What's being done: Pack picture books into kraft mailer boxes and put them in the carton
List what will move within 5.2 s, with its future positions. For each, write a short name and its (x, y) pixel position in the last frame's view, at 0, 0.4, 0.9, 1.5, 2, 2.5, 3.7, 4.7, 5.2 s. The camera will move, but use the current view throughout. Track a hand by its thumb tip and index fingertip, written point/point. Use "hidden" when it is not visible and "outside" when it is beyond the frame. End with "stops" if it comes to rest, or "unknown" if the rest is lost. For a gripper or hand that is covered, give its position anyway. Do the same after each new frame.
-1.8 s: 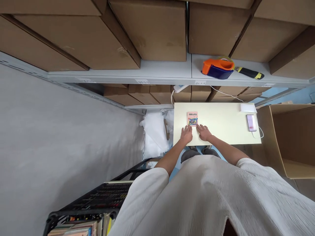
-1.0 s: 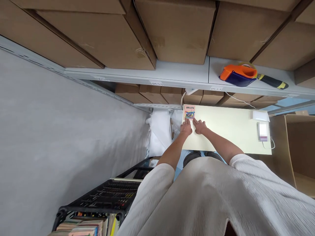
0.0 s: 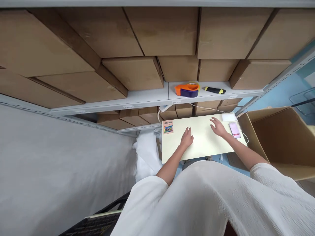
black and yellow utility knife: (215, 90) (214, 90) (214, 91) (227, 129) (227, 132) stops
orange and blue tape dispenser: (187, 90) (187, 90) (187, 90) (187, 90) (187, 90) (187, 90) (193, 94) (220, 135) (219, 134)
left hand: (192, 137)/(191, 128) (203, 132)/(201, 124) (207, 134)/(206, 128) (210, 139)/(209, 133) (209, 143)/(208, 138) (206, 140)/(205, 134) (193, 140)/(194, 135) (201, 148)/(202, 144) (204, 147)/(204, 142)
right hand: (211, 125)/(208, 120) (218, 95)/(216, 90) (218, 95)/(216, 92) (228, 134)/(228, 131) (228, 137)/(227, 134) (223, 122)/(221, 119) (197, 103)/(197, 98) (219, 140)/(219, 139) (219, 139)/(220, 138)

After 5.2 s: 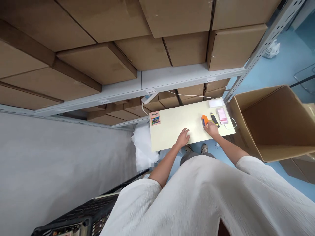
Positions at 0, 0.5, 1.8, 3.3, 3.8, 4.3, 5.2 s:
translucent white foam sheet: hidden hidden hidden (139, 151) (136, 136) (161, 131) (174, 132)
left hand: (188, 135)/(190, 130) (180, 140)/(179, 134) (140, 166)/(138, 160) (132, 151)/(132, 148) (134, 138)/(134, 132) (152, 139)/(156, 132) (167, 143)/(169, 139)
right hand: (205, 126)/(207, 125) (191, 125)/(190, 123) (141, 151)/(142, 150) (134, 149)/(138, 147) (132, 132)/(133, 133) (170, 133)/(169, 133) (185, 135)/(184, 131)

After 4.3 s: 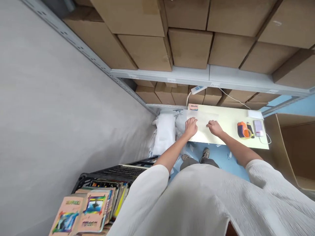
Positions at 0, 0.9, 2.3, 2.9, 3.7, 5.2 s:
small pink picture book: (193, 109) (193, 109) (193, 110) (193, 109) (212, 126) (211, 127)
translucent white foam sheet: (203, 122) (208, 128) (209, 129) (209, 129) (202, 129) (210, 128)
left hand: (194, 126)/(198, 121) (200, 136)/(201, 132) (193, 127)/(195, 117) (193, 127)/(195, 116) (194, 125)/(195, 120) (212, 140)/(216, 132)
right hand: (210, 127)/(206, 127) (217, 134)/(215, 130) (197, 116)/(197, 115) (196, 115)/(197, 115) (216, 132)/(215, 133) (221, 134)/(221, 132)

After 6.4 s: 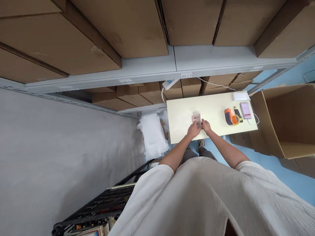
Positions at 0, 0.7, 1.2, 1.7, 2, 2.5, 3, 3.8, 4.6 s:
small pink picture book: (196, 121) (185, 123) (188, 123) (198, 118) (199, 118) (201, 118) (201, 118) (199, 120) (199, 120)
black and yellow utility knife: (238, 114) (238, 114) (238, 114) (238, 114) (238, 114) (235, 112) (236, 109) (200, 121) (189, 118)
translucent white foam sheet: (196, 121) (186, 123) (189, 123) (198, 119) (198, 118) (202, 118) (203, 118) (197, 123) (193, 121)
left hand: (201, 126)/(199, 124) (182, 127)/(183, 126) (187, 129)/(187, 124) (198, 126)/(197, 122) (203, 126)/(203, 121) (207, 127)/(208, 122) (207, 127)/(207, 122) (186, 132)/(187, 127) (178, 137)/(180, 133)

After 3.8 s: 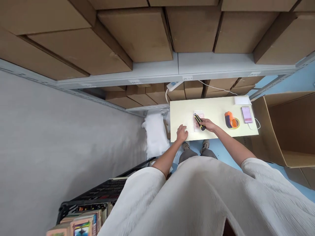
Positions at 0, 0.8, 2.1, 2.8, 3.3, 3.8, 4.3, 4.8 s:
small pink picture book: (199, 123) (199, 123) (199, 123) (199, 120) (200, 120) (200, 119) (199, 121) (191, 121)
black and yellow utility knife: (199, 121) (189, 119) (201, 121) (233, 81) (233, 61) (240, 61) stops
translucent white foam sheet: (196, 123) (192, 122) (196, 123) (199, 120) (200, 119) (200, 119) (198, 120) (190, 121)
left hand: (186, 132)/(187, 128) (178, 137)/(180, 133) (177, 135)/(180, 131) (197, 127)/(198, 123) (198, 127)/(199, 124) (195, 126)/(195, 122) (195, 131)/(196, 125) (179, 122)/(181, 119)
right hand: (198, 123)/(198, 120) (190, 118)/(191, 119) (201, 122)/(203, 124) (234, 85)/(232, 81) (236, 65)/(234, 61) (213, 104)/(210, 103) (202, 123)/(203, 123) (196, 122)/(196, 123)

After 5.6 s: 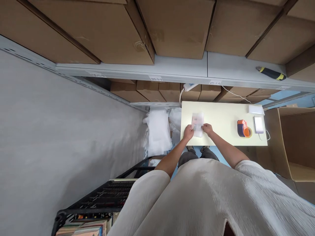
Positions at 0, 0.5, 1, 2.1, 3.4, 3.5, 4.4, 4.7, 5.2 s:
small pink picture book: (197, 125) (188, 111) (188, 112) (196, 118) (196, 118) (196, 118) (196, 118) (196, 118) hidden
translucent white foam sheet: (197, 125) (188, 111) (188, 112) (194, 112) stops
flat kraft mailer box with white labels: hidden hidden hidden outside hidden hidden hidden outside (207, 175)
left hand: (192, 130)/(193, 126) (188, 125)/(190, 118) (189, 127)/(191, 119) (194, 175)/(190, 166) outside outside outside outside (206, 178)/(212, 165)
right hand: (201, 127)/(202, 127) (193, 116)/(194, 115) unknown

